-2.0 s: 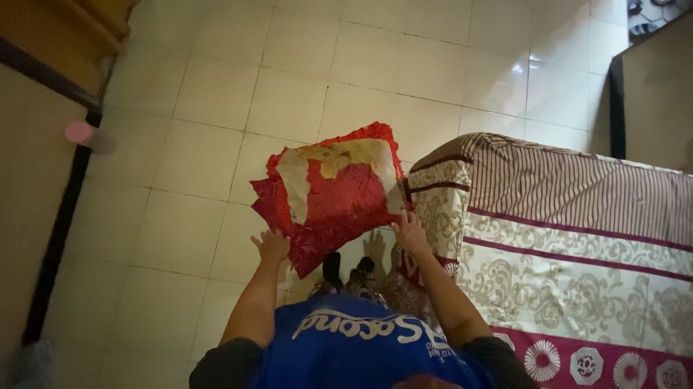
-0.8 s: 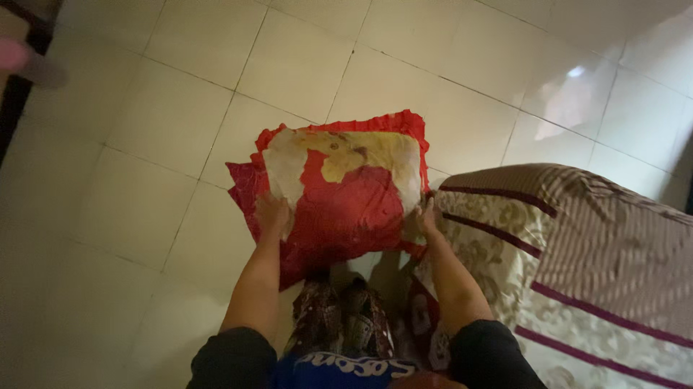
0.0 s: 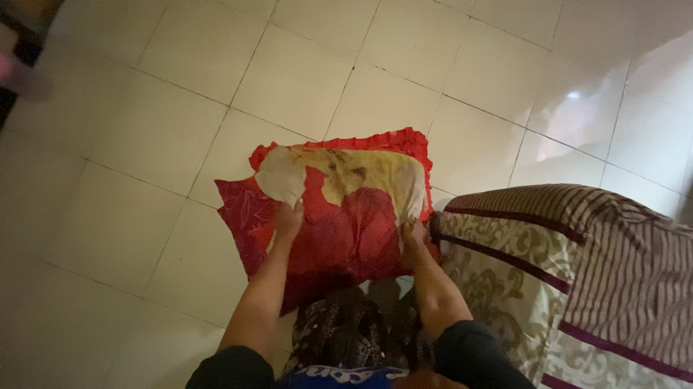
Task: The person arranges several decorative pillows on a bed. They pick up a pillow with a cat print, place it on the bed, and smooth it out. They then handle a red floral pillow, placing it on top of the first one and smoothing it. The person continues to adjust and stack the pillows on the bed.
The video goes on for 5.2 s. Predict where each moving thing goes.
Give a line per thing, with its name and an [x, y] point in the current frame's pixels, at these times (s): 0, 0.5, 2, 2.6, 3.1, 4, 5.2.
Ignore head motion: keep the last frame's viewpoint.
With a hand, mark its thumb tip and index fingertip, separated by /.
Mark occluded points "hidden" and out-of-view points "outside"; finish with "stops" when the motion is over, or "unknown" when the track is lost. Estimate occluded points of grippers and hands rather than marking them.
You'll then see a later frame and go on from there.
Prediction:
cat print pillow with red frill: [344, 210] [349, 205] [650, 361] [666, 350] [641, 349] [615, 336] [638, 349]
left hand: [300, 199]/[297, 195] [303, 194]/[297, 184] [629, 294]/[628, 280] [662, 280]/[658, 273] [649, 294]/[646, 286] [599, 244]/[583, 233] [607, 343]/[638, 347]
right hand: [401, 213]/[407, 216] [414, 219]/[418, 214] outside outside outside outside [609, 369]/[636, 385]

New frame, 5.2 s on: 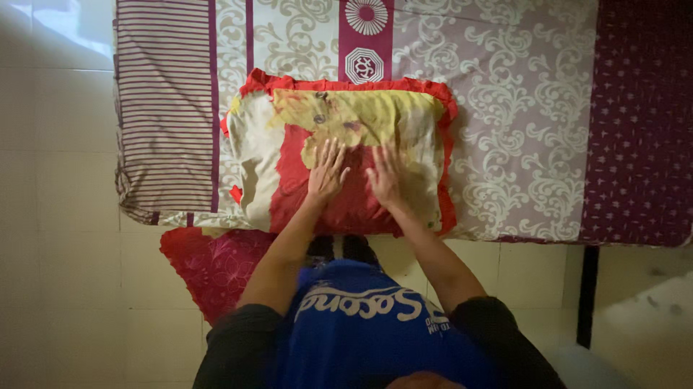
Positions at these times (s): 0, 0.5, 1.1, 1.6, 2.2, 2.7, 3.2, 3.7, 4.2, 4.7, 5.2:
cat print pillow with red frill: [341, 159] [341, 151] [342, 151] [340, 150] [345, 158] [354, 155] [352, 162] [348, 158] [354, 155] [353, 150] [353, 146]
left hand: [349, 168]/[343, 143] [341, 160]/[335, 135] [284, 128]/[271, 109] [355, 144]/[350, 118] [318, 127]/[307, 101] [345, 188]/[337, 166] [285, 198]/[271, 180] [340, 172]/[334, 149] [323, 164]/[314, 140] [329, 122]/[319, 100] [328, 112]/[319, 86]
right hand: [370, 168]/[377, 145] [369, 164]/[378, 139] [406, 139]/[422, 122] [361, 146]/[366, 120] [416, 149]/[432, 130] [367, 188]/[375, 163] [390, 188]/[401, 166] [362, 180]/[370, 156] [408, 170]/[422, 149] [389, 139]/[398, 117] [397, 120]/[409, 97]

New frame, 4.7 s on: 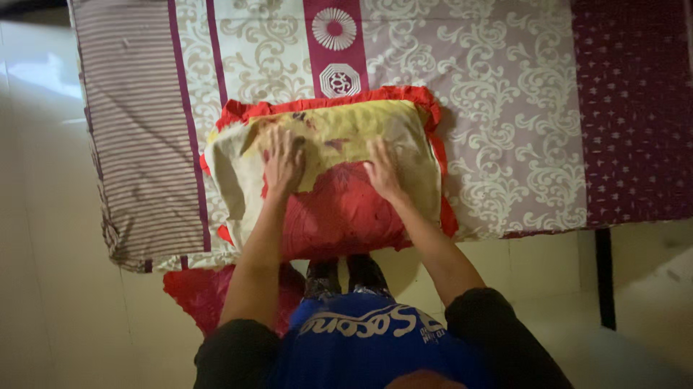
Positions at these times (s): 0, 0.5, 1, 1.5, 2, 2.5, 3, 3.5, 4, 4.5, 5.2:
cat print pillow with red frill: [329, 177] [328, 174] [325, 173] [321, 181] [313, 178] [305, 177] [307, 174] [305, 169] [306, 165] [302, 168] [285, 166]
left hand: [301, 152]/[288, 132] [298, 143]/[285, 118] [257, 157]/[236, 143] [264, 224]/[243, 213] [234, 226]/[227, 223] [298, 213]/[285, 190] [301, 201]/[288, 180] [307, 170]/[294, 144] [297, 139]/[280, 112] [247, 151]/[222, 138] [214, 187]/[213, 195]
right hand: [364, 162]/[371, 138] [370, 142]/[379, 117] [393, 146]/[408, 126] [402, 197]/[418, 180] [408, 208]/[423, 193] [341, 218]/[343, 193] [339, 203]/[341, 179] [316, 173]/[312, 148] [322, 147]/[321, 120] [379, 147]/[401, 132] [377, 131]/[383, 128]

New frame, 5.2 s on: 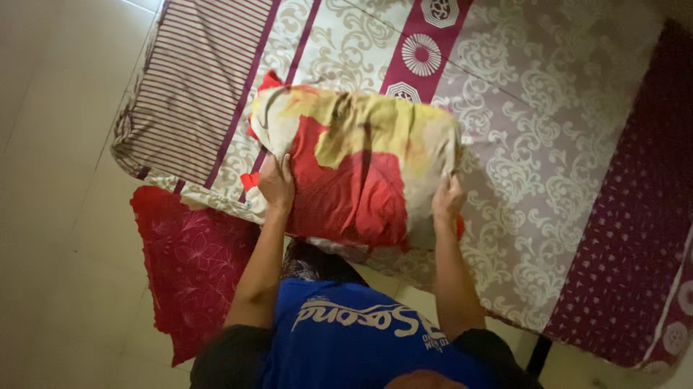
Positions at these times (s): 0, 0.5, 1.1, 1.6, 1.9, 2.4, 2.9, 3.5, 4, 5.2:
cat print pillow with red frill: [355, 165] [359, 123] [367, 125] [355, 129] [352, 123] [327, 65] [321, 48] [308, 64] [309, 65] [297, 93]
left hand: [287, 156]/[281, 162] [301, 156]/[289, 168] [323, 91]/[304, 72] [308, 96]/[305, 95] [287, 92]/[281, 93] [237, 49]/[232, 50] [232, 31]/[226, 27] [207, 78]/[201, 81] [202, 87]/[194, 97] [186, 163]/[179, 168]
right hand: [447, 172]/[449, 172] [451, 92]/[451, 86] [418, 172]/[412, 178] [424, 157]/[413, 152] [423, 138]/[421, 131] [409, 67]/[409, 60] [398, 24]/[395, 18] [366, 115]/[373, 118] [361, 124]/[382, 124] [344, 207]/[342, 206]

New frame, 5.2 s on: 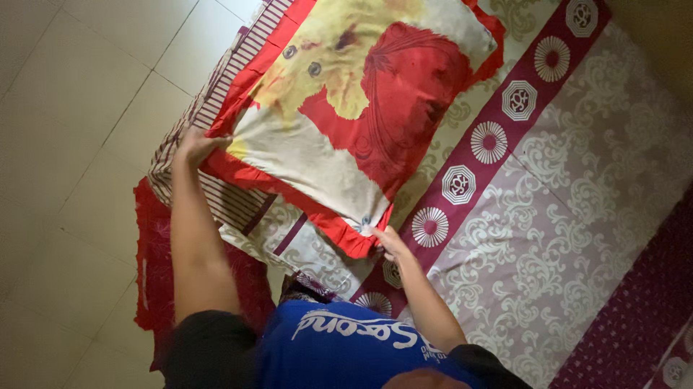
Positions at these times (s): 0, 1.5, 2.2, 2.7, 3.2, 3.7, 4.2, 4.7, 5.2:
cat print pillow with red frill: [355, 106] [358, 104] [356, 113] [357, 113] [358, 105] [365, 103] [368, 109] [374, 93] [366, 89]
left hand: [227, 141]/[218, 144] [385, 112]/[376, 75] [380, 118]/[373, 80] [380, 122]/[375, 84] [381, 117]/[375, 78] [382, 119]/[376, 79] [396, 148]/[402, 110] [375, 168]/[387, 142] [358, 78]/[358, 41]
right hand: [367, 226]/[363, 225] [430, 72]/[443, 45] [519, 52]/[503, 62] [505, 90]/[520, 85] [461, 125]/[456, 125] [443, 81]/[460, 57] [415, 63]/[434, 32] [400, 81]/[422, 52] [363, 124]/[377, 95]

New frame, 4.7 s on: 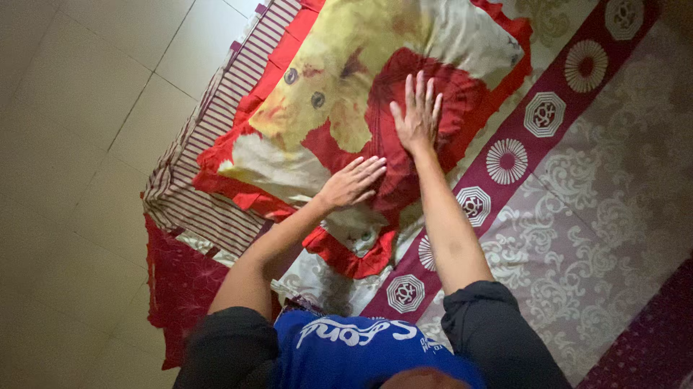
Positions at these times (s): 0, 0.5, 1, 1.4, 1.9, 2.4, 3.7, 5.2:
dark red floral pillow: [186, 286] [186, 286] [186, 286] [186, 286] [186, 286] [186, 286] [186, 286] [101, 367]
left hand: [373, 194]/[383, 168] [348, 106]/[345, 70] [323, 129]/[307, 98] [317, 174]/[301, 145] [321, 230]/[305, 208] [306, 333]/[297, 326] outside outside
right hand: [392, 104]/[412, 74] [357, 151]/[369, 122] [364, 167]/[385, 144] [356, 196]/[375, 172] [355, 220]/[367, 198] [353, 298]/[352, 281] [234, 330]/[236, 310] [146, 295]/[153, 272]

